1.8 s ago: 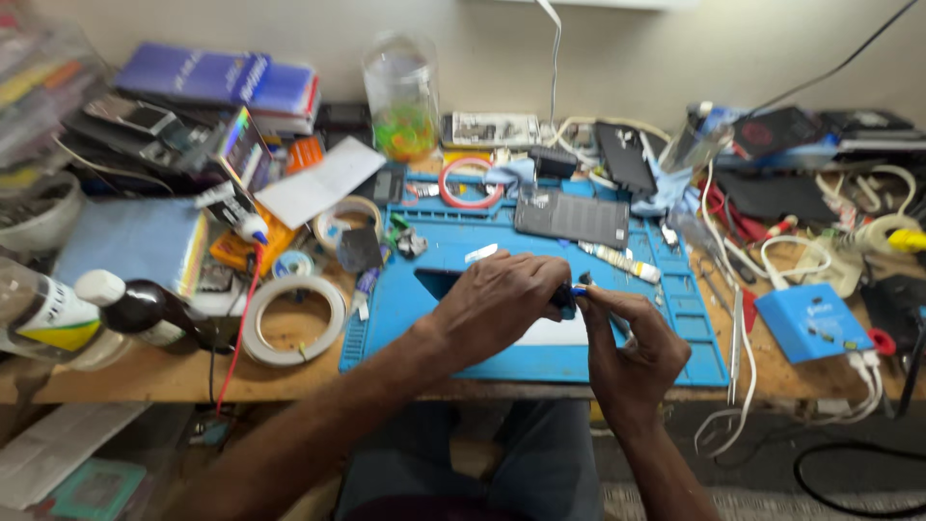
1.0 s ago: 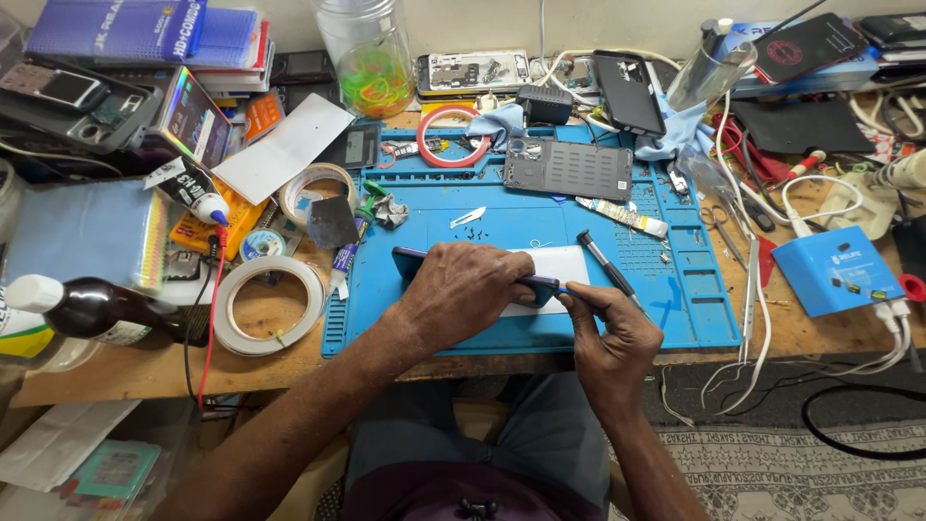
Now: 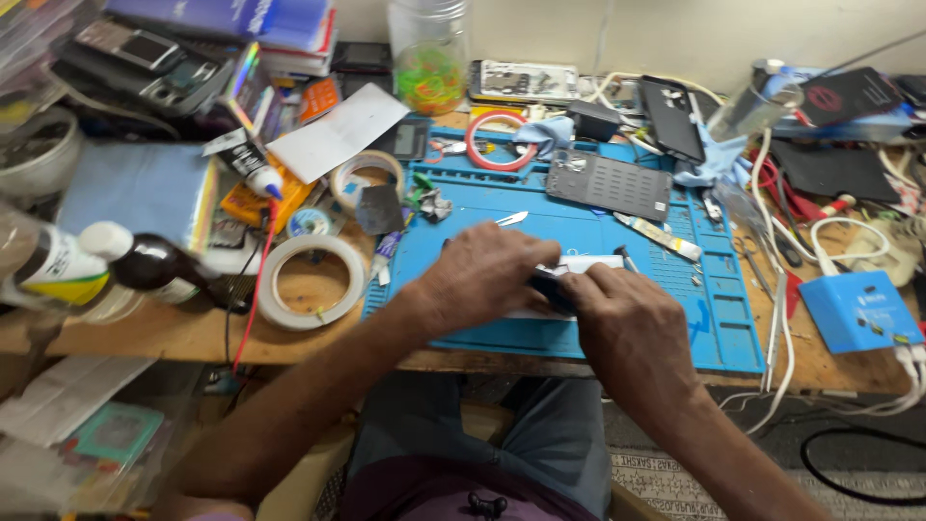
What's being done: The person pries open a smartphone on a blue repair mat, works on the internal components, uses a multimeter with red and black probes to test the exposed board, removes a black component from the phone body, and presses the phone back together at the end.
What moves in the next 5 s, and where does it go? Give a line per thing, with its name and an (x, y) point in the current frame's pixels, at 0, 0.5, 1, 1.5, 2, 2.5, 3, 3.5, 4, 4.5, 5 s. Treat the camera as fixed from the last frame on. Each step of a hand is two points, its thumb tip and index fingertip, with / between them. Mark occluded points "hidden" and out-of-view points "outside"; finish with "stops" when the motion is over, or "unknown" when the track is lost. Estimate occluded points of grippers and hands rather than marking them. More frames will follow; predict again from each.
dark smartphone with exposed internals: (543, 285) (532, 276) (512, 265) (553, 280) (540, 280) (529, 247) (495, 259) (489, 267) stops
left hand: (550, 306)/(531, 269) (511, 279)/(512, 263) (520, 279)/(519, 262) (514, 262)/(508, 262) (518, 286)/(510, 266) (475, 245)/(470, 167) (411, 241)/(503, 210) (409, 243)/(492, 219) (402, 246)/(474, 218) (407, 247)/(474, 221) (406, 238)/(494, 215)
right hand: (584, 299)/(569, 282) (560, 281)/(562, 274) (521, 274)/(516, 264) (488, 267)/(473, 254) (606, 256)/(601, 236) (551, 318)/(565, 261) (503, 319)/(533, 251) (495, 327)/(524, 258) (492, 325)/(521, 256) (495, 322)/(521, 258) (516, 259)/(518, 222)

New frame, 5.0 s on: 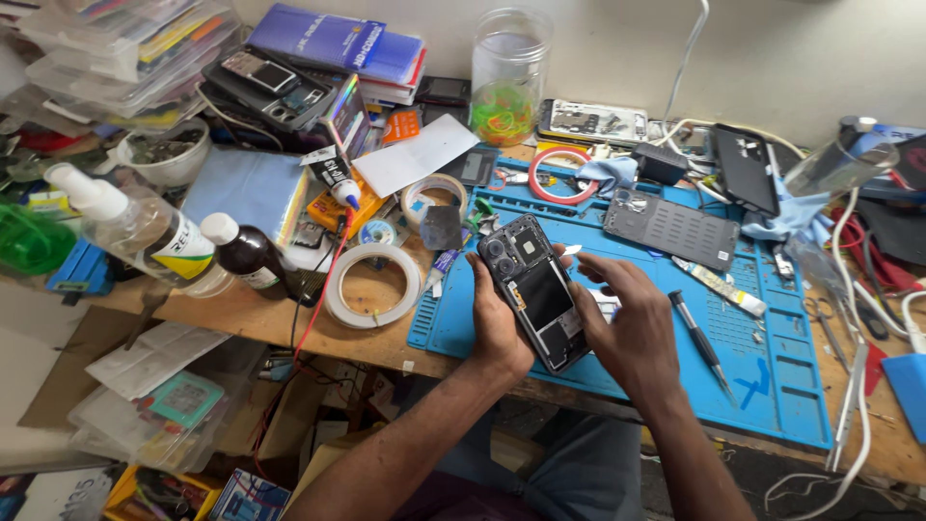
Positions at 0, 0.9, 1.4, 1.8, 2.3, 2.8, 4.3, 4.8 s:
dark smartphone with exposed internals: (538, 292) (546, 297) (548, 297) (546, 289) (549, 297) (556, 297) stops
left hand: (464, 253)/(553, 241) (563, 284)/(563, 254) (485, 255)/(543, 244) (486, 260)/(527, 248) (486, 257)/(538, 246) (487, 254)/(536, 241) (482, 249)/(548, 239) (479, 243)/(548, 235)
right hand: (570, 286)/(576, 251) (570, 272)/(580, 268) (572, 268)/(576, 257) (529, 313)/(573, 239) (541, 303)/(573, 235) (561, 300)/(594, 237) (530, 290)/(491, 244) (556, 283)/(495, 225)

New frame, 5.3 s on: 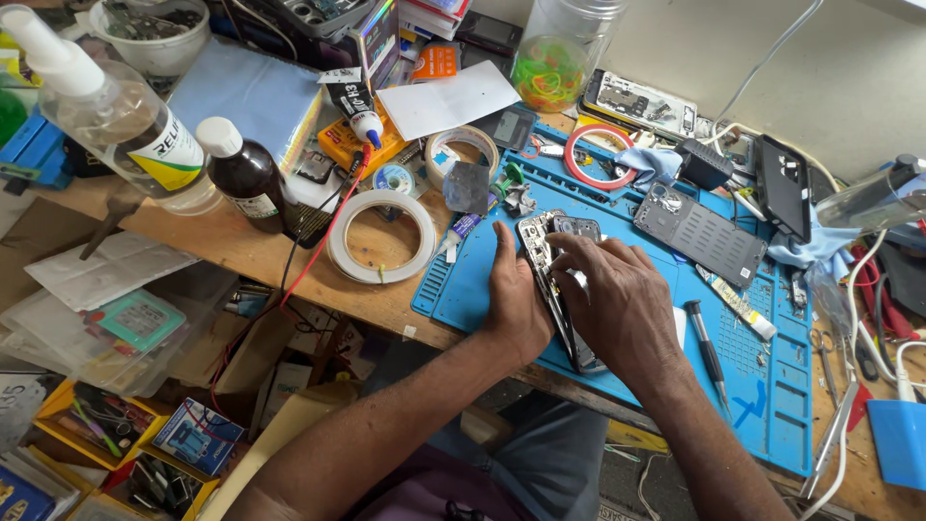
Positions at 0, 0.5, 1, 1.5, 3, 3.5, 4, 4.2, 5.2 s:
dark smartphone with exposed internals: (567, 289) (577, 294) (578, 295) (573, 288) (579, 293) (579, 288) (571, 300) (559, 303) (559, 317)
long metal tweezers: (831, 439) (831, 439) (831, 439) (831, 439) (831, 439) (831, 439) (831, 439) (831, 439) (798, 427)
left hand: (496, 230)/(560, 227) (503, 231)/(566, 229) (504, 233)/(573, 232) (503, 236)/(567, 234) (508, 232)/(573, 225) (506, 234)/(569, 230) (509, 235)/(536, 212) (514, 274)/(520, 227) (483, 314)/(497, 259)
right hand: (561, 276)/(555, 244) (560, 273)/(562, 234) (570, 274)/(569, 232) (559, 287)/(553, 248) (583, 297)/(581, 247) (564, 293)/(562, 249) (643, 344)/(672, 297) (559, 388)/(622, 322) (808, 447)/(847, 417)

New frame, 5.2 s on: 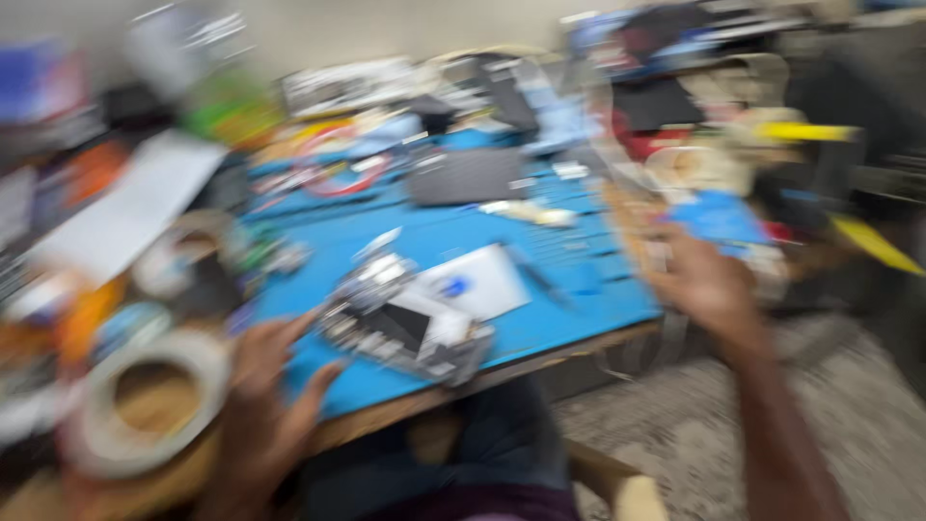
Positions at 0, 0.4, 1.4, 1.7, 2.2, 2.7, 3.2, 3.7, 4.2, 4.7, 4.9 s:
dark smartphone with exposed internals: (405, 321) (425, 314) stops
long metal tweezers: (608, 288) (599, 289) (467, 328) (466, 351) (474, 339) (474, 351) (469, 353) (470, 353) (468, 354) (470, 339) (464, 346)
left hand: (336, 370)/(311, 315) (362, 355)/(353, 320) (376, 354)/(364, 326) (375, 354)/(366, 322) (378, 356)/(372, 328) stops
right hand: (648, 276)/(658, 234) (597, 284)/(601, 263) (474, 334)/(476, 318) (470, 347)/(466, 329) (479, 338)/(474, 322) (482, 356)/(474, 341) (476, 359)/(468, 343) (478, 357)/(470, 341) (475, 360)/(467, 344) (479, 346)/(464, 330) (472, 353)/(459, 336)

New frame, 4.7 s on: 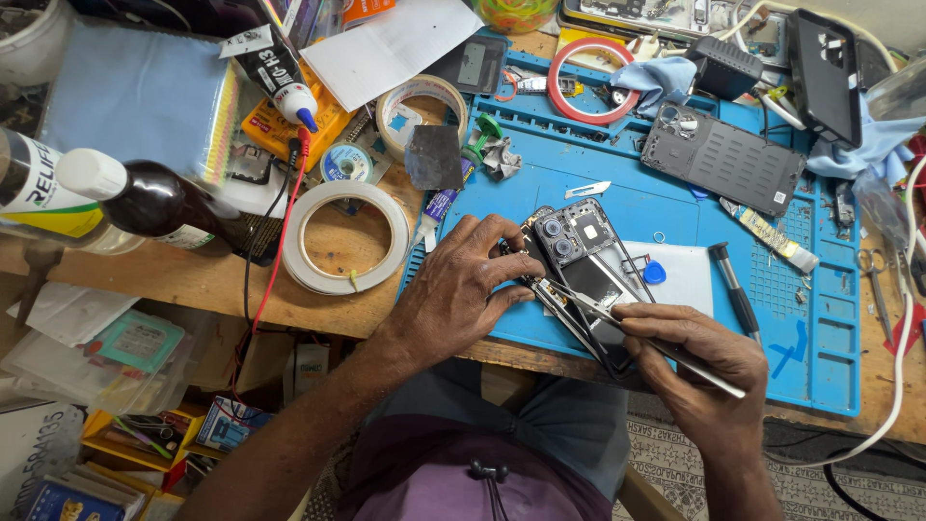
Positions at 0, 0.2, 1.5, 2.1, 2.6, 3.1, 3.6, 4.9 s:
long metal tweezers: (647, 339) (635, 341) (627, 344) (626, 346) (633, 343) (664, 345) stops
left hand: (531, 303)/(541, 271) (531, 301)/(538, 273) (536, 295)/(542, 270) (536, 295)/(541, 270) (535, 297)/(543, 266) (535, 281)/(540, 268) (536, 263)/(540, 268) (544, 268)/(546, 262)
right hand: (633, 344)/(629, 322) (622, 347)/(621, 325) (615, 351)/(614, 328) (616, 346)/(618, 327) (622, 342)/(625, 319) (655, 338)/(655, 316) (672, 344)/(656, 323) (640, 347)/(642, 320)

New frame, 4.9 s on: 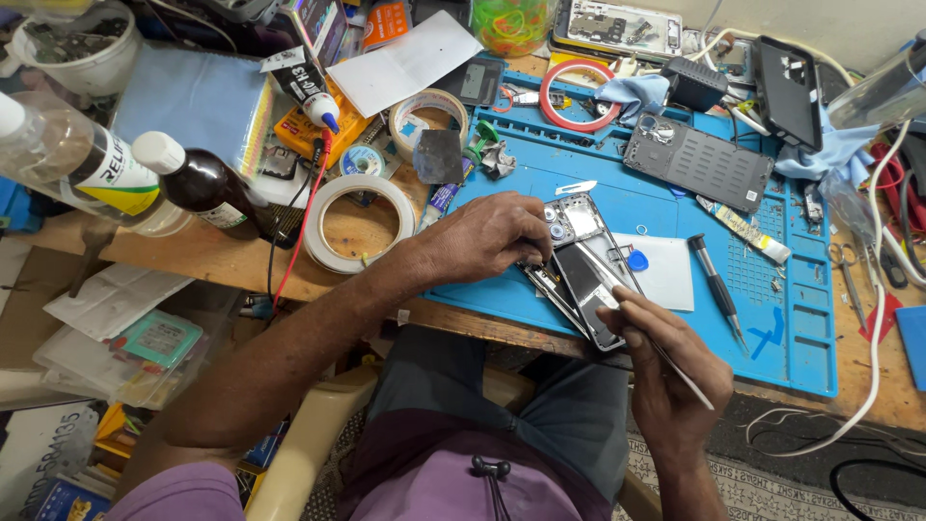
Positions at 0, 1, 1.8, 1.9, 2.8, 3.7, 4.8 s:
long metal tweezers: (644, 324) (605, 338) (603, 337) (602, 338) (597, 338) (595, 340) (688, 363)
right hand: (624, 329)/(625, 304) (599, 330)/(597, 315) (597, 328)/(595, 315) (595, 329)/(593, 316) (585, 337)/(583, 319) (584, 336)/(584, 318) (678, 349)/(666, 325)

